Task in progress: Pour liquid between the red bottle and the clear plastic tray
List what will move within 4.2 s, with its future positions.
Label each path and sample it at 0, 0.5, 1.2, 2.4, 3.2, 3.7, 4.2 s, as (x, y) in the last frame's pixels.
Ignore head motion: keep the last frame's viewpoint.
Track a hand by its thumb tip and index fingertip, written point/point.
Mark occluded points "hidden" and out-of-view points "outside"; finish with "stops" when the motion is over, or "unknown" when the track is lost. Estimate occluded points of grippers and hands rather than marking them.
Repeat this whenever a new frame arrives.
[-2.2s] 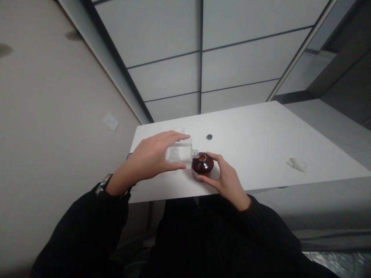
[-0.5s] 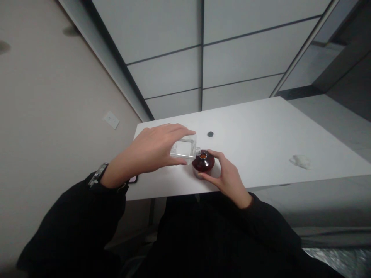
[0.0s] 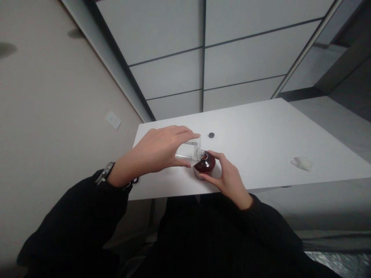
clear square plastic container: (188, 151) (189, 151) (195, 152) (202, 155) (209, 161) (208, 163) (203, 153)
left hand: (192, 160)/(197, 137) (188, 162)/(197, 140) (193, 159)/(199, 144) (207, 162)/(208, 152) (205, 153)/(204, 154) (205, 151)/(205, 153) (199, 161)/(206, 149)

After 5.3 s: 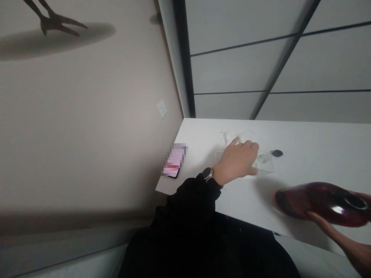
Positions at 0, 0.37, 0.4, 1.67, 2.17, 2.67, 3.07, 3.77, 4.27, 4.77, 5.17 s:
red bottle: (300, 203) (306, 206) (302, 207) (332, 192) (344, 209) (319, 203) (314, 199) (315, 199) (315, 197) (317, 197) (318, 197)
clear square plastic container: hidden hidden hidden (223, 171) (253, 189) (259, 192) (260, 192) stops
left hand: (255, 167)/(255, 151) (253, 170)/(251, 135) (250, 169)/(245, 132) (226, 180)/(220, 158) (257, 205)/(249, 175) (256, 207)/(252, 177) (258, 211)/(253, 178) stops

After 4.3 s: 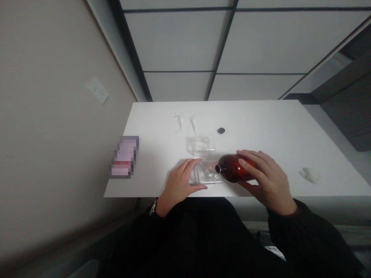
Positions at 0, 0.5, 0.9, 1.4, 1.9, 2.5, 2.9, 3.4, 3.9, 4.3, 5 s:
red bottle: (238, 168) (239, 168) (239, 168) (241, 168) (242, 168) (244, 166) (247, 165) (250, 165) (252, 165) (253, 165) (255, 164)
right hand: (238, 172)/(237, 159) (239, 172)/(235, 160) (240, 172)/(235, 161) (240, 172)/(234, 162) (241, 171)/(235, 160) (243, 170)/(236, 161) (244, 170)/(237, 162) (246, 169)/(238, 160) (249, 167)/(239, 160) stops

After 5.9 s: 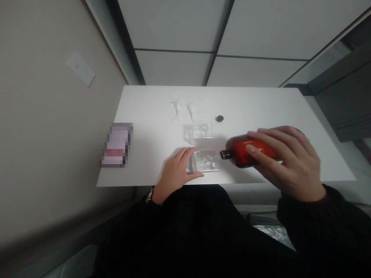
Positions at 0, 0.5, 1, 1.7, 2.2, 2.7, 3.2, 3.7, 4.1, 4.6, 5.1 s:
red bottle: (257, 151) (249, 152) (246, 154) (282, 168) (283, 165) (255, 152) (252, 148) (253, 146) (254, 146) stops
clear square plastic container: (198, 132) (198, 132) (198, 132) (198, 132) (198, 132) (213, 153) stops
clear square plastic container: (205, 161) (205, 161) (196, 161) (180, 133) (189, 134) (197, 153) stops
left hand: (202, 174)/(199, 150) (202, 175)/(199, 150) (193, 171)/(190, 149) (180, 145)/(173, 117) (198, 144)/(198, 113) (206, 165)/(207, 133) stops
right hand: (251, 154)/(242, 147) (245, 156)/(237, 148) (235, 164)/(253, 140) (266, 176)/(293, 152) (266, 174)/(301, 151) (249, 157)/(262, 140) (247, 152)/(244, 136) (247, 151)/(240, 138) (247, 150)/(238, 141) stops

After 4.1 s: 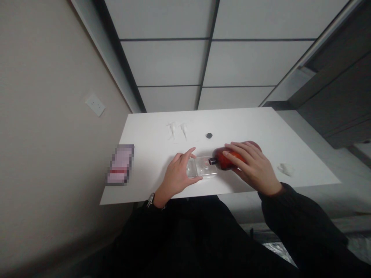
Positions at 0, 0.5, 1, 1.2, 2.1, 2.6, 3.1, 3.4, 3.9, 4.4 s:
left hand: (200, 178)/(196, 149) (200, 178)/(197, 149) (199, 178)/(197, 149) (199, 178)/(196, 149) (199, 178)/(197, 149) (199, 177)/(197, 149) (200, 177)/(199, 152) (200, 177)/(199, 155) (200, 177)/(199, 155) (201, 177)/(199, 160)

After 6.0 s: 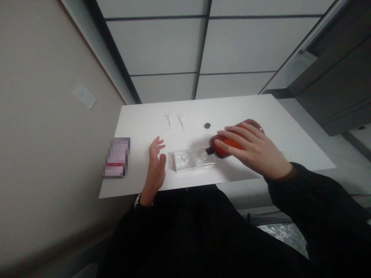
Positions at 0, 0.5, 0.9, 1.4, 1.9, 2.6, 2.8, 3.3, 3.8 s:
red bottle: (236, 140) (236, 139) (235, 140) (234, 139) (232, 137) (227, 139) (223, 139) (230, 141) (238, 149)
left hand: (162, 156)/(160, 139) (161, 156)/(160, 145) (162, 156)/(161, 146) (164, 157)/(162, 146) (165, 157)/(163, 147) (166, 158)/(164, 147) (166, 158)/(164, 147) (170, 160)/(167, 147) (201, 168)/(199, 145)
right hand: (233, 145)/(215, 143) (234, 145)/(212, 143) (233, 145)/(211, 143) (232, 144)/(211, 145) (230, 144)/(207, 147) (217, 150)/(197, 164) (214, 153)/(195, 166) (224, 146)/(208, 148) (228, 160)/(241, 130)

